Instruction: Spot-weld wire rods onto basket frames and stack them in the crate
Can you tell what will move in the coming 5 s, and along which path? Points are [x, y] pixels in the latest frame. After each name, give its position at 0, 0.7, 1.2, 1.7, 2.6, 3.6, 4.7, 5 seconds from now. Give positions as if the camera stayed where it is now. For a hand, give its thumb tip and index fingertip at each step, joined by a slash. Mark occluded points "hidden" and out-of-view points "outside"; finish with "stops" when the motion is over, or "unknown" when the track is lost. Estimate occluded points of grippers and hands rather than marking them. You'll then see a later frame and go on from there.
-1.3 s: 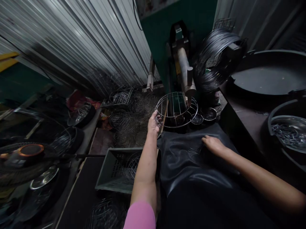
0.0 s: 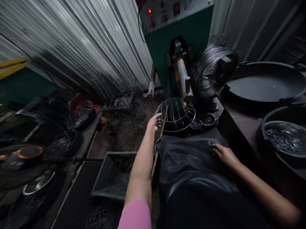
round wire basket frame: [175, 115] [175, 115] [175, 116] [176, 114] [178, 109] [181, 111] [179, 107] [179, 107]
short bent wire rods: [211, 144] [212, 149] [207, 145] [206, 134] [189, 119] [192, 120] [190, 116] [190, 114]
left hand: [161, 113]/[160, 116] [161, 113]/[159, 116] [161, 114]/[159, 118] [162, 114]/[158, 117] [165, 112]/[160, 115] [167, 112]/[162, 115] [166, 107]/[162, 110] [167, 107]/[162, 111]
right hand: [212, 148]/[210, 148] [210, 151]/[213, 153] [208, 145]/[208, 148] [207, 132]/[204, 133] [189, 121]/[187, 122] [192, 122]/[189, 123] [190, 116]/[189, 117] [189, 114]/[188, 116]

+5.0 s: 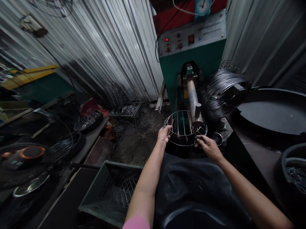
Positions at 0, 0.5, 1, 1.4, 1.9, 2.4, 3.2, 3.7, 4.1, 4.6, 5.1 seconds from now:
short bent wire rods: [197, 138] [221, 169] [226, 169] [223, 173] [197, 142] [196, 138] [196, 140] [197, 138] [196, 138] [217, 165] [212, 168]
left hand: [172, 126]/[167, 129] [172, 126]/[168, 130] [171, 129]/[167, 132] [170, 132]/[165, 135] [171, 131]/[166, 132] [172, 127]/[167, 127] [173, 127]/[168, 129] [174, 126]/[170, 129] [174, 127]/[169, 131] [174, 128]/[170, 133] [173, 124]/[169, 126]
right hand: [195, 138]/[194, 139] [222, 167]/[219, 167] [225, 170]/[224, 166] [223, 173]/[222, 170] [199, 143]/[200, 141] [196, 139]/[195, 139] [196, 139]/[196, 139] [196, 138]/[196, 138] [197, 139]/[196, 138] [217, 166]/[214, 163] [213, 170]/[211, 170]

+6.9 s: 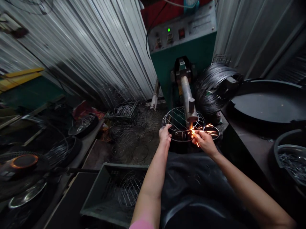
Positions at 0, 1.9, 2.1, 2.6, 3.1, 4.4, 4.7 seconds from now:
short bent wire rods: [193, 132] [206, 141] [192, 136] [193, 136] [193, 133] hidden hidden
left hand: [171, 124]/[167, 128] [170, 122]/[169, 124] [170, 126]/[165, 126] [173, 126]/[166, 126] [174, 124]/[168, 126] [169, 118]/[167, 121] [167, 118]/[167, 123]
right hand: [192, 132]/[191, 133] [207, 143]/[204, 142] [191, 137]/[190, 136] [192, 135]/[192, 136] [193, 133]/[192, 134] [212, 173]/[208, 170] [202, 175]/[199, 176]

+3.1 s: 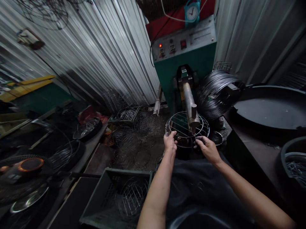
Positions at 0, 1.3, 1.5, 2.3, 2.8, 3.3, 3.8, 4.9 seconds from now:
round wire basket frame: [187, 129] [186, 129] [186, 130] [188, 130] [183, 132] [181, 133] [186, 132] [186, 132]
short bent wire rods: [196, 139] hidden hidden hidden [221, 184] [220, 174] [196, 145] [196, 141]
left hand: [176, 130]/[171, 132] [171, 123]/[170, 126] [169, 124]/[169, 128] [173, 121]/[171, 125] [168, 128]/[165, 134] [168, 133]/[164, 136] [172, 134]/[168, 135] [172, 130]/[169, 134]
right hand: [196, 139]/[195, 139] [217, 181]/[212, 178] [206, 183]/[203, 184] [205, 191]/[200, 191] [221, 185]/[220, 183] [218, 172]/[216, 171] [195, 146]/[194, 146] [195, 141]/[194, 141]

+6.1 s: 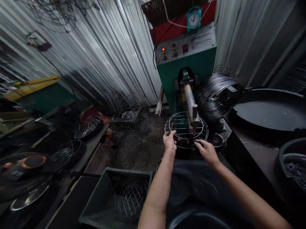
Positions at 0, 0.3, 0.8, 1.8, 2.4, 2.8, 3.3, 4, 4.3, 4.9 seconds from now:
short bent wire rods: [195, 142] [196, 141] [195, 137] hidden hidden [212, 178] [221, 161] [196, 144] [195, 144] [196, 141]
left hand: [175, 129]/[171, 132] [176, 129]/[172, 132] [177, 129]/[174, 132] [168, 163]/[165, 159] [170, 164]/[167, 159] [167, 133]/[166, 136] [174, 128]/[170, 130] [176, 132]/[173, 134] [177, 131]/[174, 135] [178, 130]/[174, 132]
right hand: [194, 143]/[193, 143] [195, 141]/[193, 141] [195, 137]/[193, 138] [211, 186]/[208, 184] [199, 191]/[195, 192] [212, 179]/[211, 180] [221, 162]/[220, 162] [198, 144]/[196, 144] [196, 144]/[194, 144] [196, 141]/[194, 141]

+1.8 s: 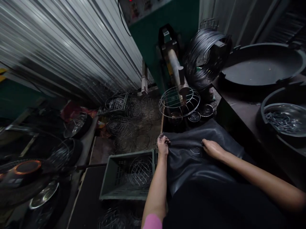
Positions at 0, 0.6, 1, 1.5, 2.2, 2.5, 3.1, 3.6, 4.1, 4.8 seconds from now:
short bent wire rods: hidden hidden [205, 139] [212, 123] [188, 112] [187, 112] [188, 109] [187, 107] [210, 126] [188, 111]
left hand: [165, 136]/[162, 134] [167, 136]/[164, 134] [158, 109]/[158, 113] [165, 102]/[161, 105] [167, 105]/[165, 109] [168, 104]/[166, 109] [169, 102]/[166, 107] [170, 103]/[167, 108] [167, 101]/[164, 104] [168, 104]/[164, 107]
right hand: [205, 145]/[202, 144] [195, 151]/[193, 153] [206, 139]/[204, 141] [212, 123]/[211, 123] [189, 111]/[188, 112] [188, 112]/[186, 112] [188, 109]/[186, 110] [188, 106]/[186, 107] [208, 126]/[208, 126] [188, 111]/[186, 111]

